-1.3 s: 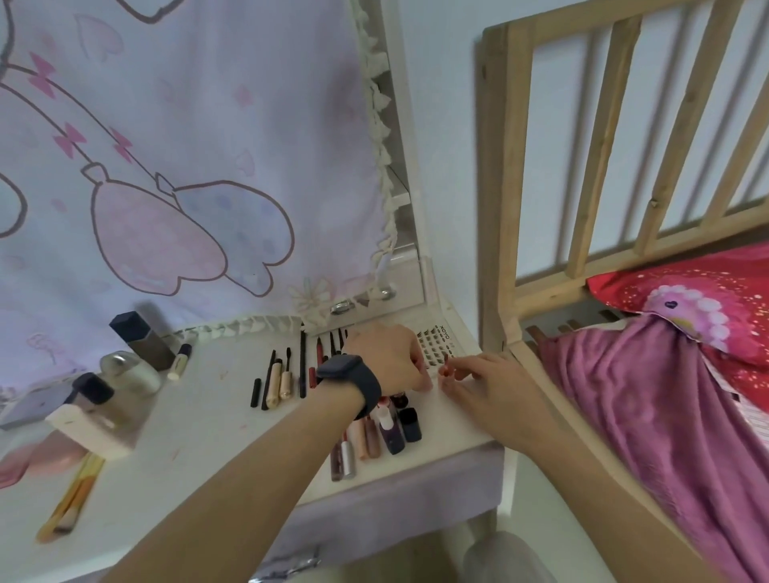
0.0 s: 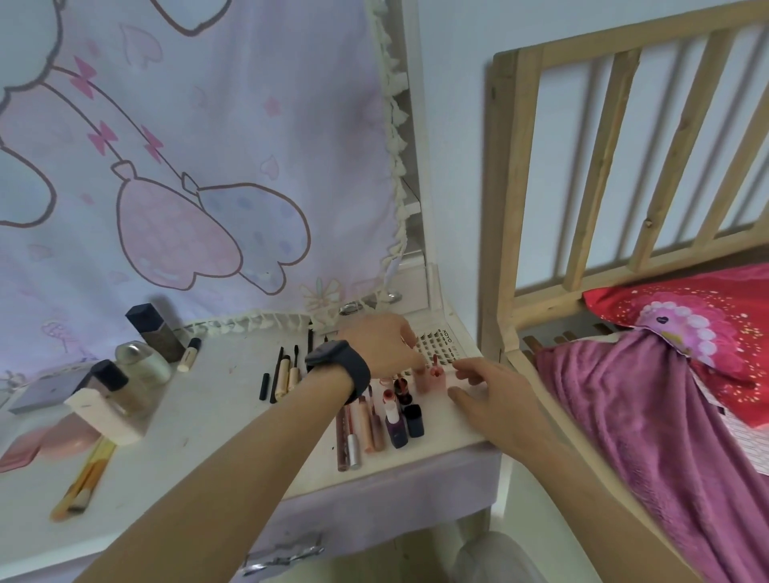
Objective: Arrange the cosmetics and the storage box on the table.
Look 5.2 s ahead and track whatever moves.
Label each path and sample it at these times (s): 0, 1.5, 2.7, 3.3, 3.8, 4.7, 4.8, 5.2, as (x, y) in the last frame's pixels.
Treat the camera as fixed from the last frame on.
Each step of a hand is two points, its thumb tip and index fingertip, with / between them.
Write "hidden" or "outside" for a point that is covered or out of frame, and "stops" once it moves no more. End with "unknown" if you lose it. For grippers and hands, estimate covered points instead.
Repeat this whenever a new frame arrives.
cream lip gloss tube: (187, 358) (164, 355) (143, 465) (203, 503) (263, 542) (252, 554) (252, 554) (260, 554)
black lip gloss applicator cap: (195, 344) (166, 345) (179, 445) (262, 517) (277, 541) (298, 534) (302, 532) (312, 534)
left hand: (424, 358)/(415, 347) (216, 367)/(204, 357) (202, 450)/(197, 434) (276, 467)/(258, 522) (283, 479)/(273, 542) (291, 527)/(296, 501) (290, 526)/(296, 501) (295, 527)/(303, 500)
right hand: (451, 387)/(451, 364) (222, 479)/(222, 458) (229, 430)/(238, 451) (302, 461)/(314, 526) (302, 519)/(303, 512) (335, 505)/(328, 498) (335, 517)/(325, 496) (331, 522)/(330, 495)

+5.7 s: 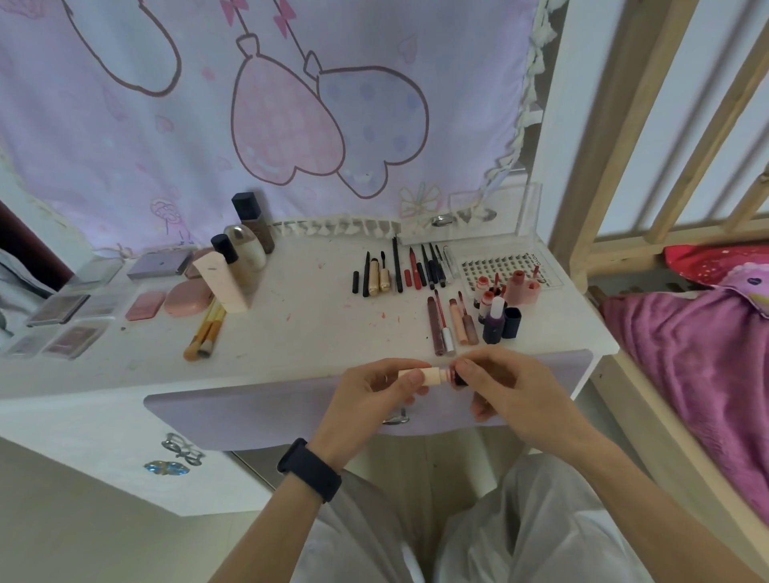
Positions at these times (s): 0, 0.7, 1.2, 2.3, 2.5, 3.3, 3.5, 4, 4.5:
cream lip gloss tube: (422, 377) (423, 371) (415, 369) (518, 213) (536, 250) (537, 293) (536, 293) hidden hidden
black lip gloss applicator cap: (459, 375) (475, 370) (479, 372) (594, 312) (587, 304) (546, 307) (544, 308) (537, 307) (535, 306)
left hand: (420, 370)/(432, 366) (408, 358)/(428, 370) (398, 358)/(418, 369) (535, 221)/(520, 228) (557, 260)/(540, 253) (540, 282)/(531, 286) (539, 283)/(527, 289) (536, 280)/(524, 273) (532, 285)/(522, 271)
right hand: (462, 369)/(451, 364) (470, 384)/(462, 358) (475, 386)/(467, 359) (598, 305)/(595, 307) (587, 301)/(588, 303) (546, 308)/(548, 304) (545, 307)/(547, 303) (540, 306)/(542, 302) (537, 306)/(543, 304)

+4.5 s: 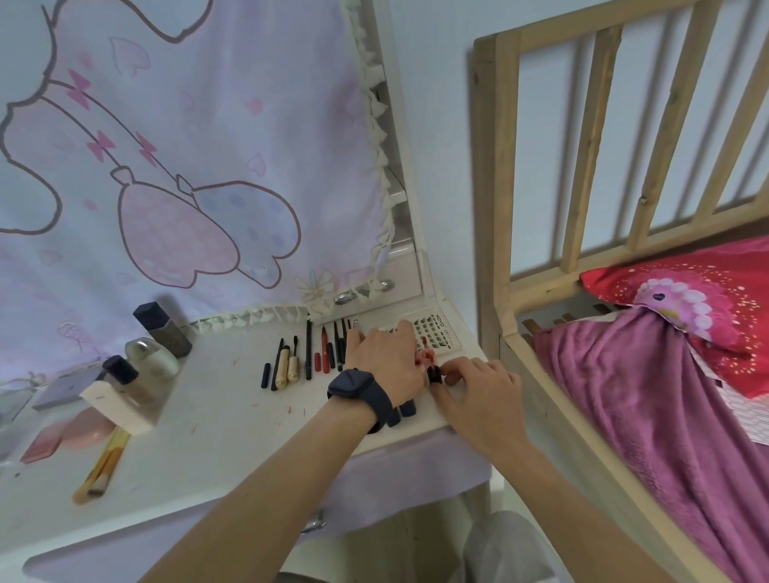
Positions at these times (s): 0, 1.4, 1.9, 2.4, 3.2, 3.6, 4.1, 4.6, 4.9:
peach cosmetic tube: (114, 405) (114, 405) (114, 405) (108, 413) (247, 461) (294, 488) (266, 505) (258, 513) (221, 492)
peach tube cap: (141, 427) (141, 427) (141, 427) (135, 429) (302, 443) (338, 470) (315, 476) (297, 479) (307, 446)
left hand: (420, 358)/(409, 344) (230, 440)/(237, 429) (108, 439)/(89, 420) (99, 408)/(87, 398) (200, 462)/(211, 460) (287, 509)/(285, 471) (260, 489)/(276, 494) (251, 486)/(270, 501) (200, 467)/(241, 461)
right hand: (433, 375)/(440, 371) (287, 457)/(269, 452) (220, 469)/(222, 438) (223, 473)/(226, 443) (270, 440)/(286, 466) (308, 458)/(300, 501) (288, 473)/(282, 469) (273, 506)/(268, 474) (292, 463)/(295, 442)

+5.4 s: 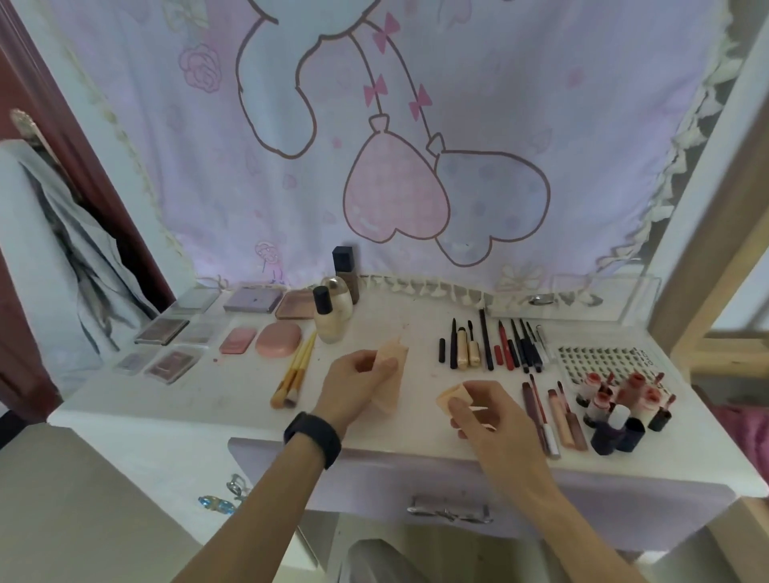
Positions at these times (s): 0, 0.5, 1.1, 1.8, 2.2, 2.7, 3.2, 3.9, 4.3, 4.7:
peach cosmetic tube: (388, 376) (398, 320) (402, 309) stops
peach tube cap: (453, 398) (442, 387) (436, 297) (429, 301) stops
beige foundation bottle: (329, 326) (329, 326) (329, 326) (329, 326) (329, 326) (329, 326) (328, 326) (428, 408) (466, 416) (458, 429)
black foundation cap with wand: (322, 299) (322, 299) (322, 299) (322, 299) (322, 299) (322, 299) (322, 302) (452, 392) (500, 409) (493, 423)
left hand: (391, 357)/(387, 353) (396, 301)/(384, 301) (402, 321)/(393, 302) (401, 320)/(395, 300) (396, 318)/(392, 300) (326, 311)/(309, 307) (332, 325)/(321, 319) (453, 426)/(442, 391) (476, 381)/(476, 398) (466, 392)/(473, 416)
right hand: (451, 400)/(455, 392) (436, 388)/(438, 377) (430, 298)/(431, 286) (432, 300)/(428, 296) (425, 301)/(424, 289) (417, 413)/(417, 400) (418, 421)/(418, 403) (463, 371)/(456, 371) (504, 380)/(506, 415) (502, 397)/(501, 418)

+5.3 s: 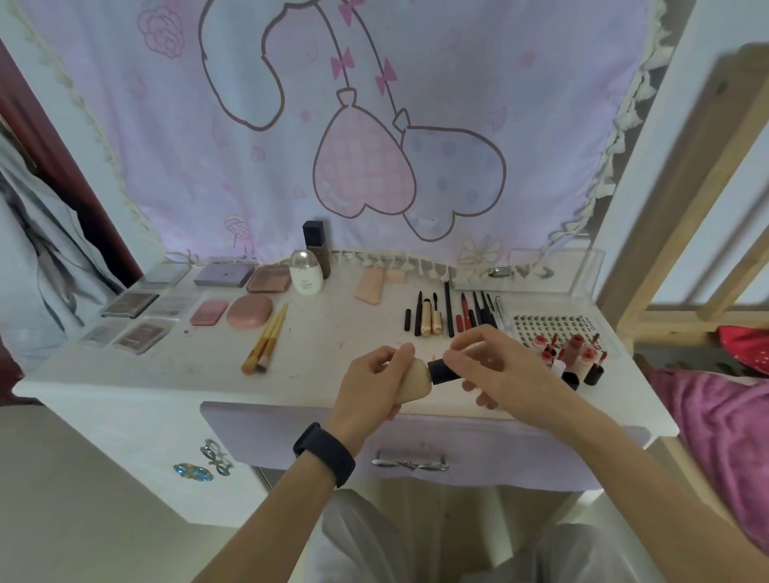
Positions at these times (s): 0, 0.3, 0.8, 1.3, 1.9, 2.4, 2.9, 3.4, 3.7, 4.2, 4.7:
beige foundation bottle: (411, 380) (407, 378) (402, 380) (399, 384) (390, 383) (381, 368) (357, 353) (334, 305) (347, 294) (363, 301) (364, 303)
black foundation cap with wand: (443, 370) (442, 365) (436, 366) (432, 373) (444, 368) (453, 349) (452, 338) (419, 291) (404, 278) (397, 283) (398, 306)
left hand: (411, 341)/(416, 368) (405, 339)/(410, 367) (399, 341)/(405, 369) (396, 346)/(402, 374) (386, 346)/(393, 376) (379, 333)/(392, 359) (352, 320)/(373, 338) (346, 303)/(349, 292) (358, 297)/(347, 278) (375, 310)/(363, 285) (372, 312)/(362, 291)
right hand: (447, 353)/(450, 352) (444, 375)/(442, 353) (431, 359)/(433, 348) (427, 360)/(429, 358) (431, 378)/(422, 361) (442, 362)/(430, 333) (442, 353)/(436, 327) (413, 301)/(419, 290) (395, 285)/(402, 269) (389, 291)/(393, 277) (391, 308)/(401, 297)

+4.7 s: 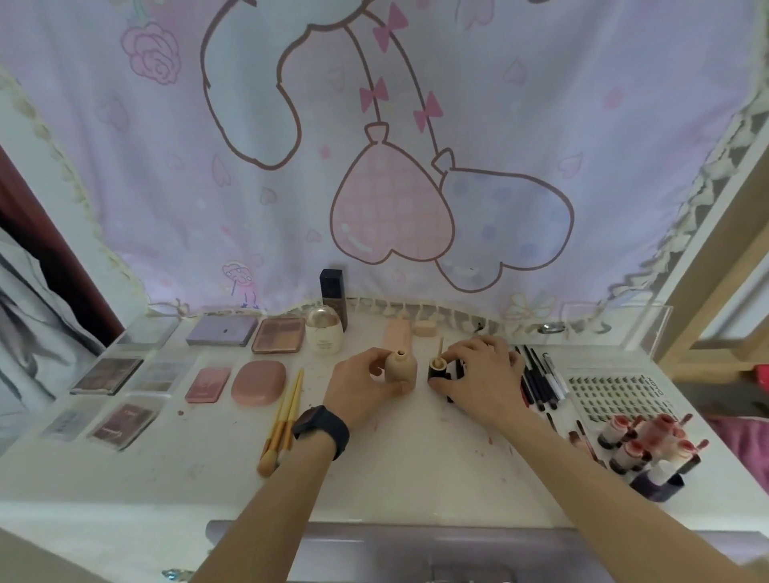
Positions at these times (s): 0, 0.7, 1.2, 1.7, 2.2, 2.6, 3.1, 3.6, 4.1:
white oval bottle with shiny cap: (323, 329) (323, 329) (323, 329) (323, 328) (340, 375) (475, 496) (539, 552) (559, 553) (585, 567)
left hand: (411, 382)/(395, 354) (408, 387)/(389, 348) (326, 343)/(298, 318) (332, 337)/(304, 323) (348, 371)/(333, 357) (481, 484)/(468, 463) (528, 492)/(527, 518) (549, 495)/(551, 523) (591, 520)/(583, 537)
right hand: (430, 375)/(439, 359) (432, 383)/(446, 351) (447, 466)/(445, 452) (446, 472)/(442, 457) (448, 466)/(442, 450) (517, 478)/(502, 497) (599, 552)/(564, 558) (618, 530)/(574, 533) (609, 539)/(591, 582)

